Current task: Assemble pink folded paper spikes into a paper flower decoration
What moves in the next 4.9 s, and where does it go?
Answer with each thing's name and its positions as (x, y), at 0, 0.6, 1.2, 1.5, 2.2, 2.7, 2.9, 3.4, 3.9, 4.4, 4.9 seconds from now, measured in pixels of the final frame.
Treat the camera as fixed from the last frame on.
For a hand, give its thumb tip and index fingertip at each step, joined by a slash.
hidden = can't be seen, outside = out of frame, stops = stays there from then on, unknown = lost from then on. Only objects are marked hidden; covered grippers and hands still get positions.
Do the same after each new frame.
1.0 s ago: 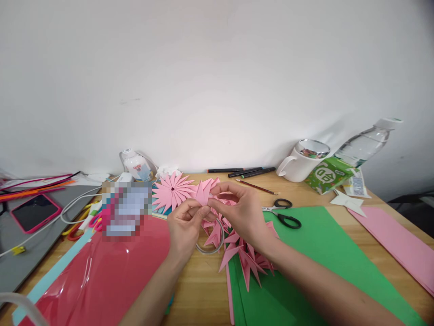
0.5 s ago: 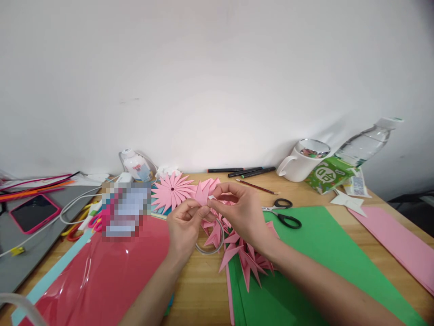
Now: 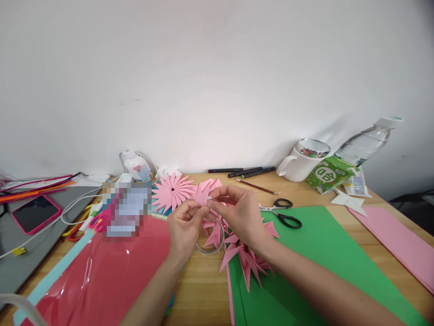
left hand: (210, 207)/(204, 211) (211, 207)/(204, 212) (211, 207)/(204, 211) (212, 208)/(204, 210) (214, 210)/(207, 209) (214, 212)/(208, 212) stops
right hand: (212, 203)/(211, 200) (208, 205)/(210, 201) (209, 201)/(204, 202) (211, 199)/(203, 200) (216, 199)/(211, 208) (221, 202)/(212, 209) (220, 203)/(212, 209) (215, 203)/(209, 209) (219, 203)/(215, 213) (217, 200)/(211, 210) (217, 198)/(212, 202)

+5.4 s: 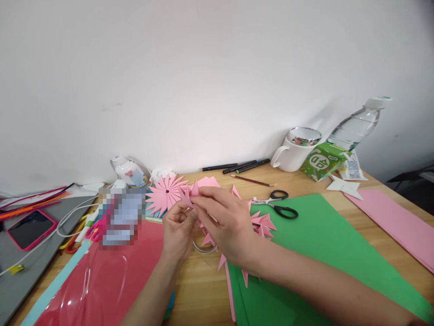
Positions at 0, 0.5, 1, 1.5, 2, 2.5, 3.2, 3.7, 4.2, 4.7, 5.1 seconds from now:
partly assembled cluster of pink paper spikes: (189, 197) (190, 198) (193, 197) (192, 196) (202, 200) (210, 215) (209, 216) (206, 208) (199, 196) (199, 196) (192, 194)
left hand: (204, 211)/(197, 206) (201, 212)/(193, 211) (204, 213)/(196, 210) (205, 212)/(198, 207) (211, 214)/(207, 219) (209, 222)/(208, 223) (208, 223)/(207, 221) (208, 218)/(205, 219) (210, 212)/(202, 213) (210, 211)/(203, 213) (203, 208)/(196, 207)
right hand: (201, 205)/(188, 203) (200, 211)/(185, 208) (201, 205)/(193, 207) (202, 201)/(194, 206) (212, 196)/(216, 206) (217, 206)/(224, 217) (215, 209)/(215, 216) (213, 201)/(207, 201) (208, 200)/(200, 190) (209, 197)/(199, 190) (201, 197)/(199, 196)

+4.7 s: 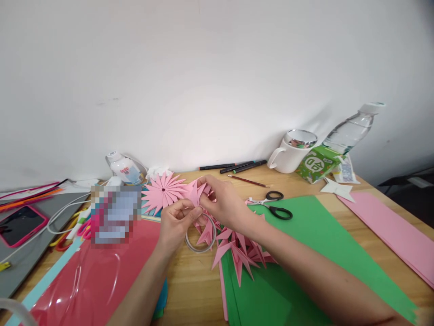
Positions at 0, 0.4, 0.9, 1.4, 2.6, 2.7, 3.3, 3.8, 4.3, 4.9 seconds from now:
partly assembled cluster of pink paper spikes: (195, 195) (188, 192) (184, 191) (191, 192) (196, 198) (196, 198) (192, 193) (195, 195) stops
left hand: (205, 210)/(198, 212) (198, 207)/(192, 206) (196, 208)/(192, 206) (200, 205)/(192, 210) (205, 209)/(196, 215) (205, 209)/(195, 215) (200, 206)/(192, 210) (203, 207)/(193, 196) (202, 207)/(194, 192) (205, 209)/(197, 198)
right hand: (205, 196)/(195, 189) (196, 195)/(195, 194) (189, 200)/(192, 195) (189, 197)/(194, 200) (191, 192)/(206, 204) (191, 193)/(207, 205) (195, 197)/(199, 188) (205, 192)/(200, 190) (201, 191)/(202, 196) (204, 197)/(199, 201)

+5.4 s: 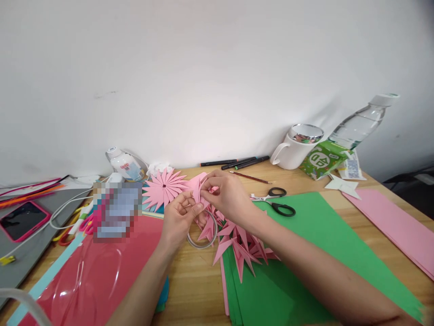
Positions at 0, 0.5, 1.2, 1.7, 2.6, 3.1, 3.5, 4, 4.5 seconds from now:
partly assembled cluster of pink paper spikes: (197, 190) (195, 190) (189, 192) (189, 196) (187, 198) (188, 197) (188, 198) stops
left hand: (207, 205)/(200, 197) (201, 202)/(189, 194) (200, 203)/(184, 196) (191, 198)/(188, 197) (190, 198)/(187, 201) (190, 199)/(189, 198) (189, 200)/(188, 198) (186, 202)/(176, 198) (187, 204)/(189, 201)
right hand: (205, 192)/(202, 197) (196, 190)/(199, 182) (191, 201)/(203, 210) (197, 201)/(203, 213) (199, 204)/(203, 213) (199, 203)/(203, 213) (199, 203)/(203, 213) (200, 204)/(200, 209) (202, 206)/(201, 208)

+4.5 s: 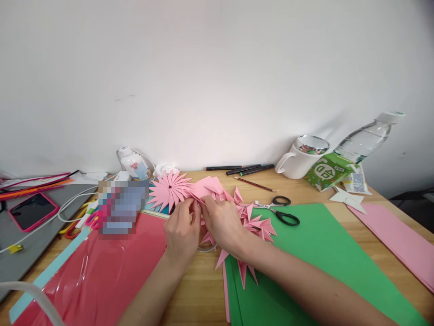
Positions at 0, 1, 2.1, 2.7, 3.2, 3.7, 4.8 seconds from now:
partly assembled cluster of pink paper spikes: (197, 197) (204, 199) (206, 201) (209, 188) (199, 197) (197, 200) (195, 191)
left hand: (195, 205)/(196, 202) (198, 207)/(200, 213) (195, 212)/(199, 215) (213, 219)/(210, 233) (205, 203)/(205, 202) (203, 202)/(198, 211) (203, 200)/(201, 196)
right hand: (208, 208)/(207, 210) (219, 212)/(216, 214) (219, 215)/(217, 217) (213, 197)/(218, 202) (199, 217)/(215, 214) (199, 221)/(215, 219) (199, 206)/(207, 213)

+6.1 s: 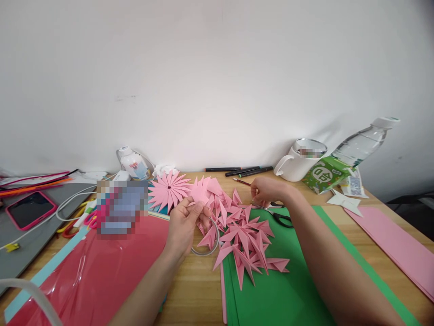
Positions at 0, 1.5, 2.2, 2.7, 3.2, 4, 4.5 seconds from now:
left hand: (207, 202)/(201, 208) (210, 203)/(201, 195) (212, 204)/(202, 197) (211, 204)/(203, 197) (212, 207)/(204, 200) (210, 206)/(202, 196) (211, 206)/(202, 188)
right hand: (257, 201)/(254, 201) (215, 182)/(212, 183) (211, 193)/(208, 202) (214, 199)/(204, 201) (211, 197)/(209, 207) (210, 191)/(209, 189) (206, 188)/(204, 182)

